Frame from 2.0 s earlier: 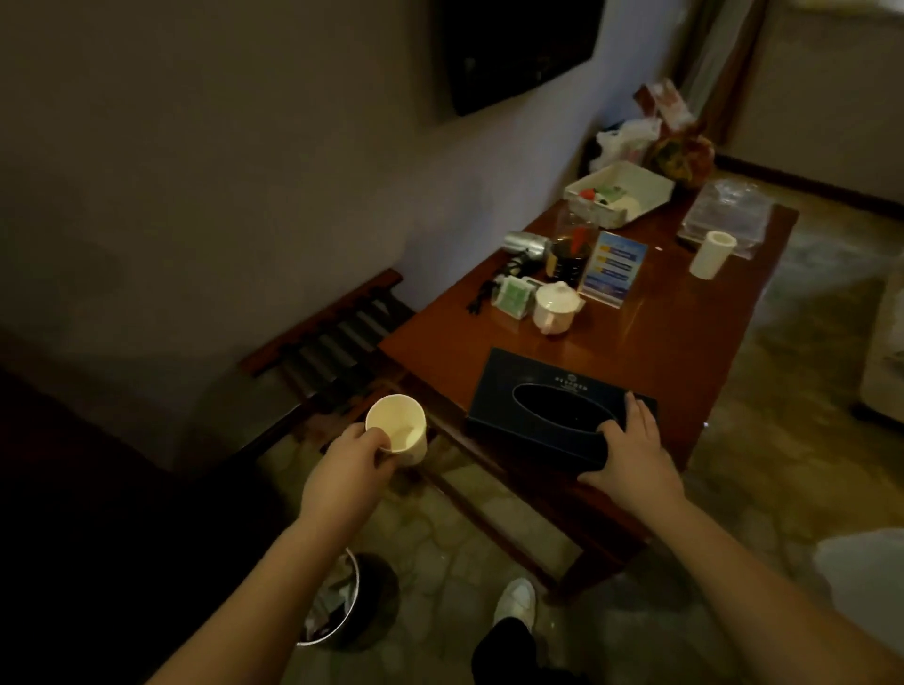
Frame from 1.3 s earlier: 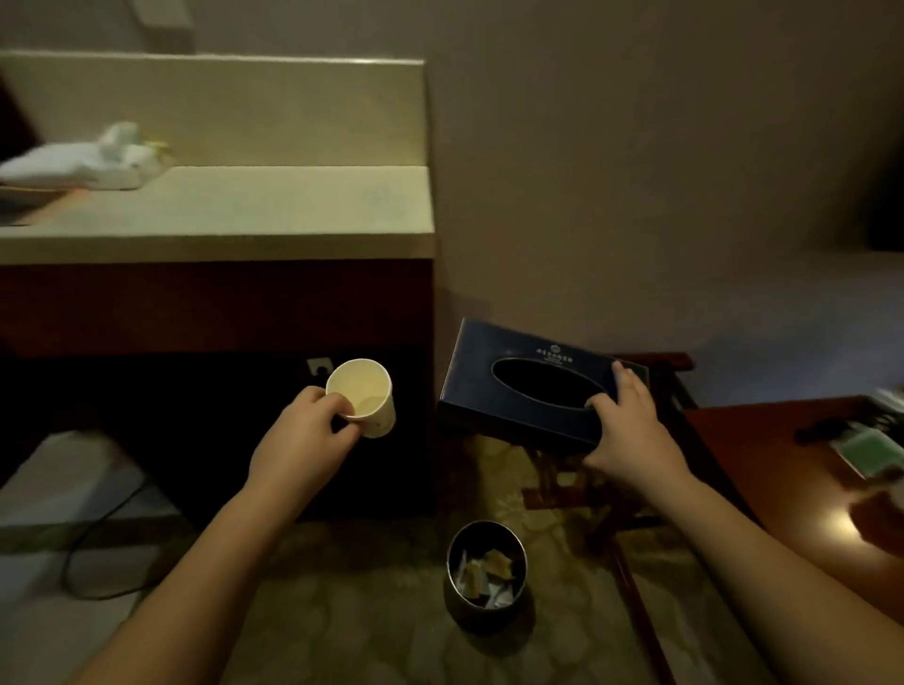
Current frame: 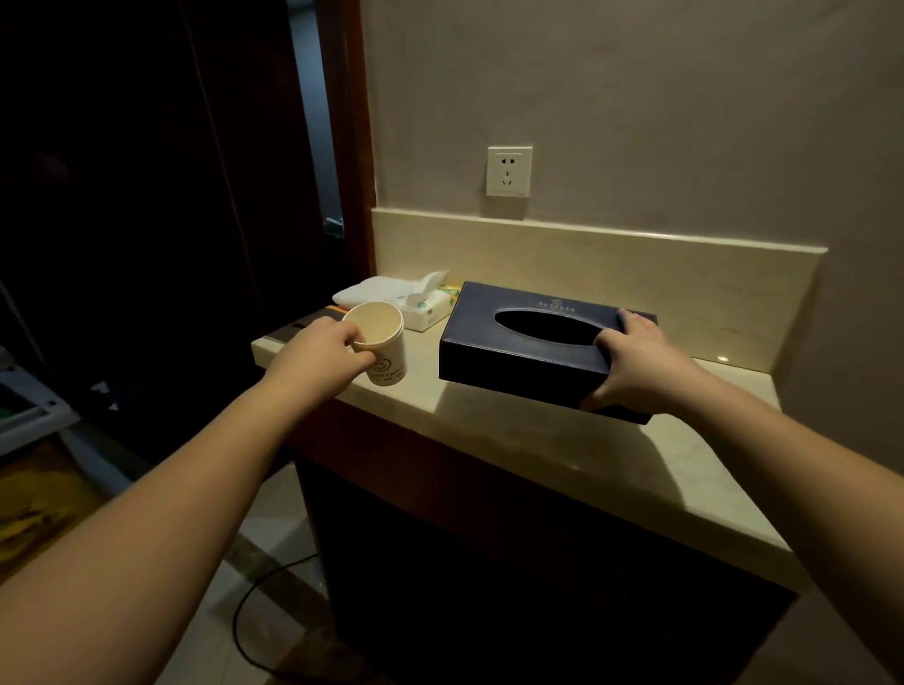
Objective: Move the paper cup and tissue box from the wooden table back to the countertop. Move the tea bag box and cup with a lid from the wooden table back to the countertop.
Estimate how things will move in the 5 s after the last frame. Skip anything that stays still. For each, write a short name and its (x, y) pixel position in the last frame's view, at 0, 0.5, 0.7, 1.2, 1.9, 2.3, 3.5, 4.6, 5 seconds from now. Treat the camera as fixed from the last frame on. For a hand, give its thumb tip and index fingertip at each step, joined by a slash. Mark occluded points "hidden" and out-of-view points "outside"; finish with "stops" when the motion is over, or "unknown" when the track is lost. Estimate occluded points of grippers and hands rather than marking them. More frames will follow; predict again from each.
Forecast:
paper cup: (377, 342) (378, 317) (376, 306) (374, 302) (396, 301) (382, 299) (375, 297) (363, 311) hidden
dark blue tissue box: (544, 346) (528, 337) (524, 332) (523, 330) (543, 337) (521, 328) (519, 323) (525, 318) (525, 318)
left hand: (374, 350)/(361, 347) (381, 324)/(367, 325) (381, 314)/(369, 314) (387, 312)/(377, 310) (412, 306)/(409, 304) (389, 304)/(384, 305) (381, 301)/(381, 291) (540, 400)/(545, 400) outside
right hand: (574, 398)/(590, 351) (533, 368)/(551, 331) (518, 359)/(538, 326) (506, 348)/(530, 320) (521, 352)/(548, 325) (501, 340)/(528, 312) (500, 336)/(524, 308) (624, 454)/(633, 444) outside

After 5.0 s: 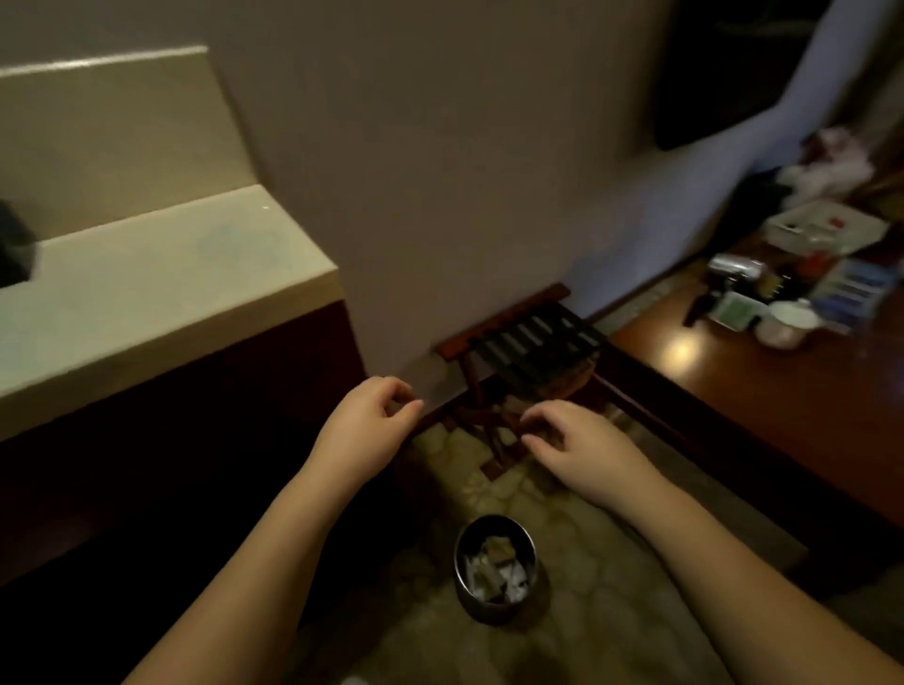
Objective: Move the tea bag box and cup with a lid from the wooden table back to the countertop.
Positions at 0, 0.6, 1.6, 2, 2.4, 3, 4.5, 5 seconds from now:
clear box of green tea bags: (736, 311) (736, 311) (736, 311) (745, 312) (736, 321) (727, 344) (455, 493) (202, 614)
white lidded cup: (787, 323) (787, 323) (787, 323) (787, 323) (787, 323) (785, 336) (537, 412) (358, 447)
left hand: (425, 391)/(420, 387) (673, 427)/(662, 422) (737, 302)/(736, 293) (753, 305)/(752, 282) (744, 311)/(744, 298) (739, 339)/(733, 322) (494, 499)/(443, 469) (248, 639)/(178, 599)
right hand: (520, 432)/(513, 412) (788, 525)/(783, 512) (811, 352)/(808, 359) (796, 333)/(793, 335) (791, 333)/(782, 334) (796, 338)/(785, 345) (578, 417)/(569, 435) (411, 442)/(419, 471)

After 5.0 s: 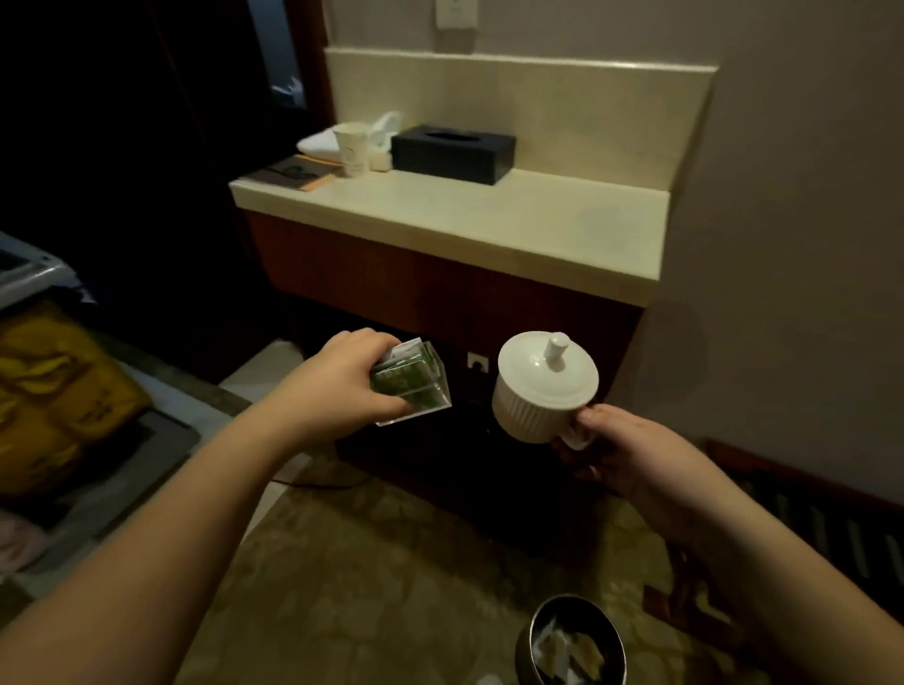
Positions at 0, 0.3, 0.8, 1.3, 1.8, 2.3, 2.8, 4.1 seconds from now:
clear box of green tea bags: (411, 380) (376, 277) (366, 181) (383, 156) (393, 157) (394, 158) (393, 156) (356, 131)
white lidded cup: (544, 387) (494, 272) (453, 173) (427, 152) (412, 150) (404, 145) (401, 140) (384, 133)
left hand: (414, 401)/(411, 356) (375, 294)/(377, 251) (370, 191)/(369, 166) (382, 164)/(383, 151) (394, 166)/(397, 153) (393, 159)/(399, 152) (393, 155)/(403, 150) (452, 183)/(462, 183)
right hand: (576, 414)/(562, 436) (526, 292)/(512, 310) (472, 188)/(464, 203) (440, 163)/(442, 184) (425, 160)/(432, 180) (418, 158)/(426, 177) (417, 152)/(429, 168) (481, 215)/(493, 222)

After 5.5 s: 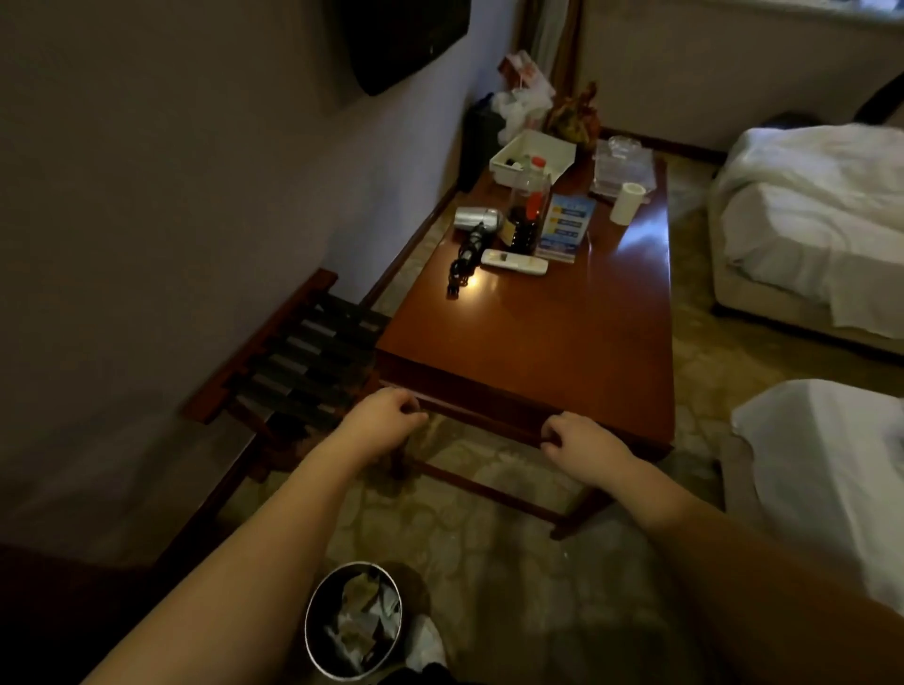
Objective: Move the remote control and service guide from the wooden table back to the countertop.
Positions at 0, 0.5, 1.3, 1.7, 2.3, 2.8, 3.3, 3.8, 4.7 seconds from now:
white remote control: (514, 261) (514, 261) (514, 261) (515, 257) (508, 265) (484, 285) (380, 378) outside hidden
blue service guide stand: (565, 229) (565, 229) (565, 229) (567, 226) (572, 244) (559, 251) (468, 299) (255, 495) hidden
left hand: (428, 410)/(423, 405) (475, 277)/(470, 275) (523, 245)/(492, 260) (533, 248)/(496, 266) (522, 277)/(493, 277) (493, 299)/(468, 301) (398, 394)/(370, 404) outside unknown
right hand: (540, 440)/(539, 433) (590, 314)/(590, 317) (583, 243)/(591, 239) (575, 232)/(575, 229) (584, 252)/(578, 255) (572, 263)/(564, 266) (484, 310)/(479, 314) (290, 486)/(275, 485) unknown

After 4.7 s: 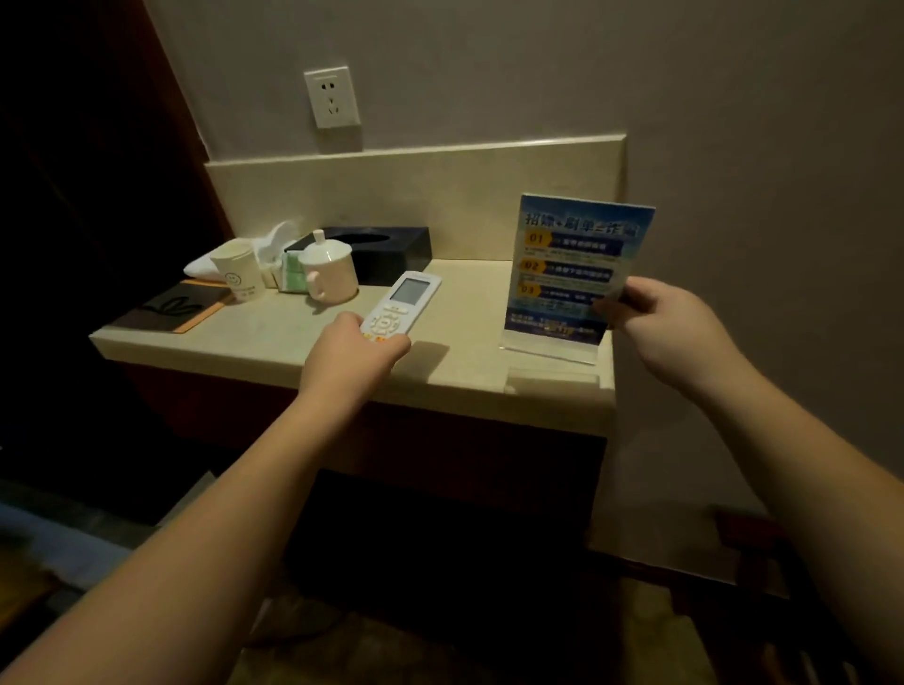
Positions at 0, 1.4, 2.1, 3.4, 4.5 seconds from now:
white remote control: (400, 306) (421, 276) (428, 267) stops
blue service guide stand: (572, 278) (493, 232) (479, 220) stops
left hand: (403, 333)/(375, 329) (423, 289)/(397, 284) (425, 286)/(406, 286) (421, 273)/(400, 292) outside
right hand: (598, 296)/(582, 289) (513, 241)/(508, 244) (495, 229)/(493, 232) (516, 242)/(518, 244) outside

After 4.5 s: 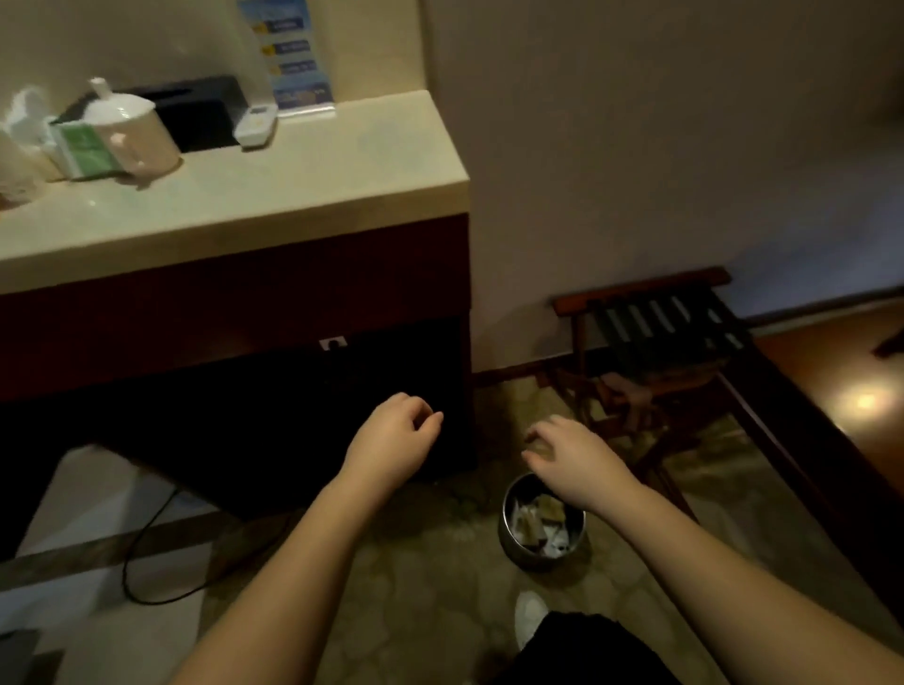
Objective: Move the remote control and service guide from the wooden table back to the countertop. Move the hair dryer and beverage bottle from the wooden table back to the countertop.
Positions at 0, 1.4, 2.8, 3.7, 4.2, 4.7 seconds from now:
silver hair dryer: hidden outside outside outside outside (771, 339)
red-capped beverage bottle: hidden outside outside outside outside (898, 360)
left hand: (441, 402)/(436, 403) outside outside outside (899, 393)/(863, 372) (699, 409)/(672, 391)
right hand: (519, 445)/(519, 427) outside outside outside outside (854, 356)/(834, 378)

